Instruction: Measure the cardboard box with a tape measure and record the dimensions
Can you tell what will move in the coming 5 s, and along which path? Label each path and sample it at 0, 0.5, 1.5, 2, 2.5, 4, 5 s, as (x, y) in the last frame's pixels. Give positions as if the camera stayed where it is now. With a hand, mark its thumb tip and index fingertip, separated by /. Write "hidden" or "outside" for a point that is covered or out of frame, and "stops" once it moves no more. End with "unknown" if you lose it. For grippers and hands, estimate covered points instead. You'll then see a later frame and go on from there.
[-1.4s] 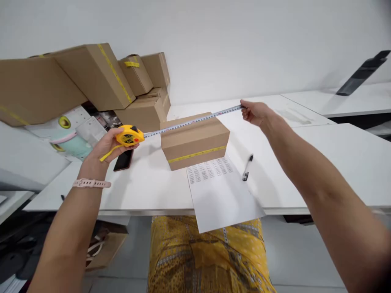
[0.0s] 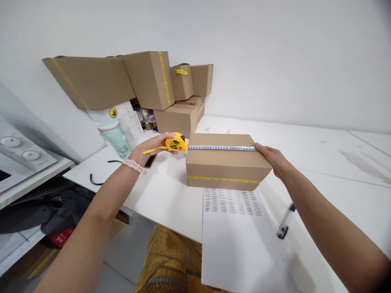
yellow tape measure: (175, 143) (175, 142) (246, 200) (252, 199) (185, 186) (235, 199) (230, 234)
cardboard box with yellow tape: (226, 161) (226, 161) (226, 161) (226, 161) (226, 161) (229, 139) (230, 148)
left hand: (177, 137)/(183, 140) (178, 136)/(183, 138) (270, 197)/(253, 194) (276, 192)/(255, 189) (197, 192)/(186, 177) (254, 209)/(237, 193) (245, 265)/(235, 221)
right hand: (253, 144)/(253, 151) (253, 145)/(255, 153) (228, 126)/(230, 134) (226, 132)/(235, 138) (282, 142)/(267, 145) (249, 121)/(236, 116) (244, 131)/(242, 127)

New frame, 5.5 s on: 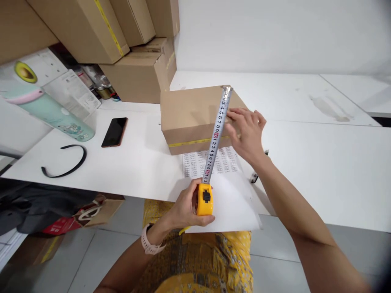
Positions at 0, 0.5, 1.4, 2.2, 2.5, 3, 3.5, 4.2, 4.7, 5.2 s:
yellow tape measure: (205, 200) (205, 228) (183, 109) (209, 106) (234, 98) stops
cardboard box with yellow tape: (202, 119) (250, 113) stops
black and clear pen: (256, 174) (256, 174) (261, 167) (277, 162) (295, 171) (284, 159) (312, 189) (255, 173) (260, 170) (257, 173)
left hand: (215, 222)/(208, 188) (213, 260)/(214, 205) (191, 123)/(187, 97) (209, 122)/(207, 101) (228, 122)/(219, 91) (217, 229)/(236, 192) (240, 220)/(243, 183) (223, 198)/(233, 186) (226, 198)/(233, 184) (227, 196)/(231, 183)
right hand: (230, 123)/(225, 116) (317, 157)/(290, 159) (259, 166)/(258, 160) (273, 163)/(271, 157) (295, 164)/(295, 164) (285, 157)/(285, 152) (298, 177)/(306, 183) (230, 157)/(231, 159) (227, 162)/(233, 168) (225, 165)/(231, 170)

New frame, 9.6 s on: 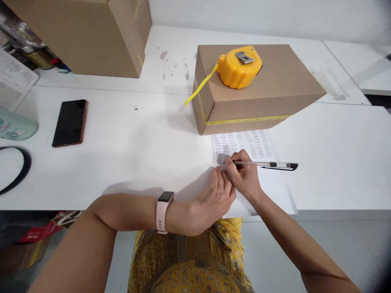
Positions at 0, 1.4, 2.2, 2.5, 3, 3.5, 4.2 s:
yellow tape measure: (241, 67) (241, 67) (241, 67) (241, 67) (241, 67) (241, 67) (318, 77)
black and clear pen: (261, 164) (263, 163) (263, 163) (264, 162) (323, 164) (350, 181) (350, 181)
left hand: (227, 195)/(230, 180) (227, 196)/(231, 180) (226, 197)/(232, 180) (227, 196)/(232, 180) (219, 203)/(230, 182) (251, 85)/(253, 23) unknown
right hand: (227, 159)/(232, 165) (228, 159)/(235, 165) (228, 159)/(235, 164) (228, 158)/(235, 165) (297, 148)/(291, 142) (308, 153)/(299, 142) outside/(324, 97)

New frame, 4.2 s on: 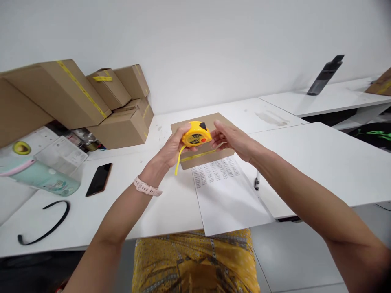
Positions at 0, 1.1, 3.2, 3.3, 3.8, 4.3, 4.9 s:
yellow tape measure: (197, 135) (161, 135) (215, 148) (207, 154) (166, 153) (195, 174) (220, 185)
cardboard box with yellow tape: (204, 144) (204, 144) (204, 144) (204, 144) (206, 137) (203, 133) (202, 135)
left hand: (193, 122)/(201, 128) (162, 125)/(165, 130) (218, 138)/(214, 143) (209, 148)/(204, 146) (168, 149)/(169, 144) (199, 176)/(192, 159) (227, 188)/(219, 174)
right hand: (210, 119)/(209, 139) (222, 118)/(226, 125) (196, 100)/(199, 109) (206, 95)/(206, 105) (226, 113)/(226, 113) (218, 110)/(216, 116) (215, 112)/(203, 113)

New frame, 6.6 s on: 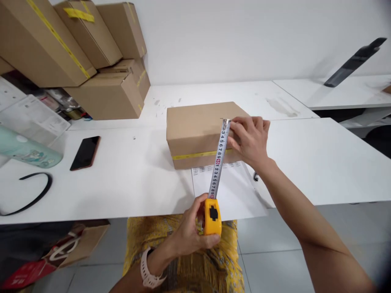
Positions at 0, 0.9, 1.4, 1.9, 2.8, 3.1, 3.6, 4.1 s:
yellow tape measure: (212, 218) (205, 225) (186, 117) (186, 122) stops
black and clear pen: (256, 175) (256, 175) (256, 175) (268, 173) (205, 164) (208, 163) (212, 163) (212, 164)
left hand: (220, 239)/(212, 196) (208, 254)/(194, 199) (189, 131)/(186, 108) (203, 190)/(200, 185) (207, 210)/(206, 188) stops
right hand: (222, 134)/(221, 125) (223, 197)/(215, 193) (252, 158)/(256, 153) (271, 173)/(268, 164) (200, 166)/(202, 172) (199, 167)/(207, 170) (202, 169)/(210, 174) (202, 170)/(209, 175)

